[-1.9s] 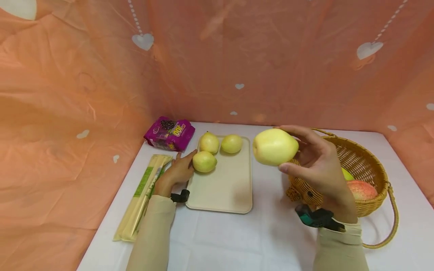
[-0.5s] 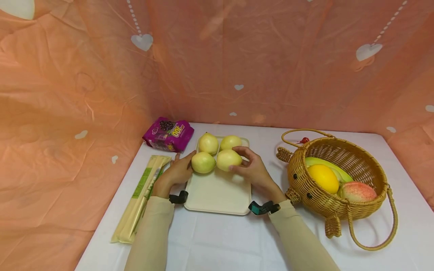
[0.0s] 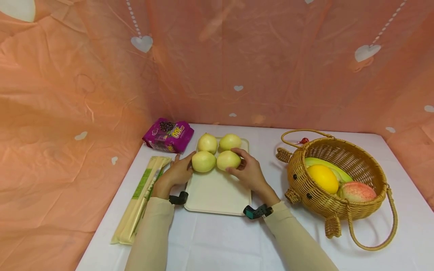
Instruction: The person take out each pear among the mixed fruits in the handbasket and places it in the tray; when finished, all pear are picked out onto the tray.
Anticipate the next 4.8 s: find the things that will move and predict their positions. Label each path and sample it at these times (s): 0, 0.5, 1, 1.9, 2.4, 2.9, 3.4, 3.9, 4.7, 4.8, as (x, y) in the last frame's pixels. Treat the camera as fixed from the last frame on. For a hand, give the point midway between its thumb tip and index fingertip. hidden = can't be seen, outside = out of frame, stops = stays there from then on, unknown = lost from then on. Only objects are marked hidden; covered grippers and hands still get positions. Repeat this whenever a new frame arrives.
pale yellow pear: hidden hidden hidden hidden hidden hidden (347, 157) (339, 176) (218, 183) (212, 181)
right hand: (226, 159) (228, 158) (258, 177) (329, 176) (322, 177) (323, 174) (346, 156) (342, 176) (218, 182) (212, 181)

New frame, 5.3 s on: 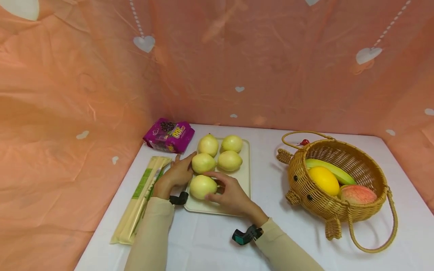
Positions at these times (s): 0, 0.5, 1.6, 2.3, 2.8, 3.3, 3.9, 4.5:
pale yellow pear: hidden hidden hidden hidden hidden hidden (321, 161) (352, 157)
right hand: (201, 185) (200, 185) (319, 173) (306, 166) unknown

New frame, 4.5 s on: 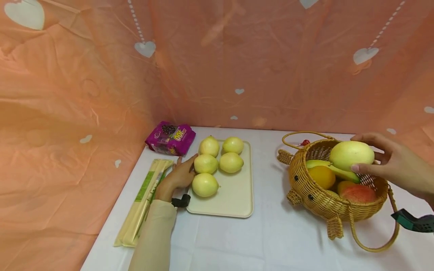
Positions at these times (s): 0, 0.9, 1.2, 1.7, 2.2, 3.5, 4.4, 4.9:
pale yellow pear: (352, 156) (330, 174) (294, 171) (251, 169) (238, 176) (233, 181) (237, 180) (237, 180)
right hand: (347, 154) (334, 175) (297, 173) (252, 169) (238, 177) (232, 180) (250, 188) (334, 190)

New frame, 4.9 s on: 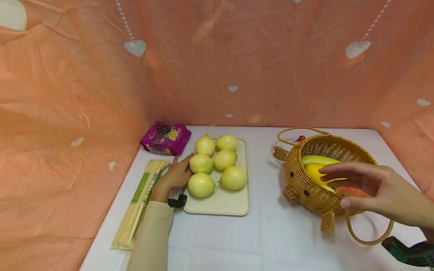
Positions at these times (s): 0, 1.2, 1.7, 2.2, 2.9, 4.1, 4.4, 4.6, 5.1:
pale yellow pear: (328, 190) hidden hidden hidden (337, 161) (253, 191) (229, 192) (223, 193) (218, 202)
right hand: (329, 186) (314, 195) unknown

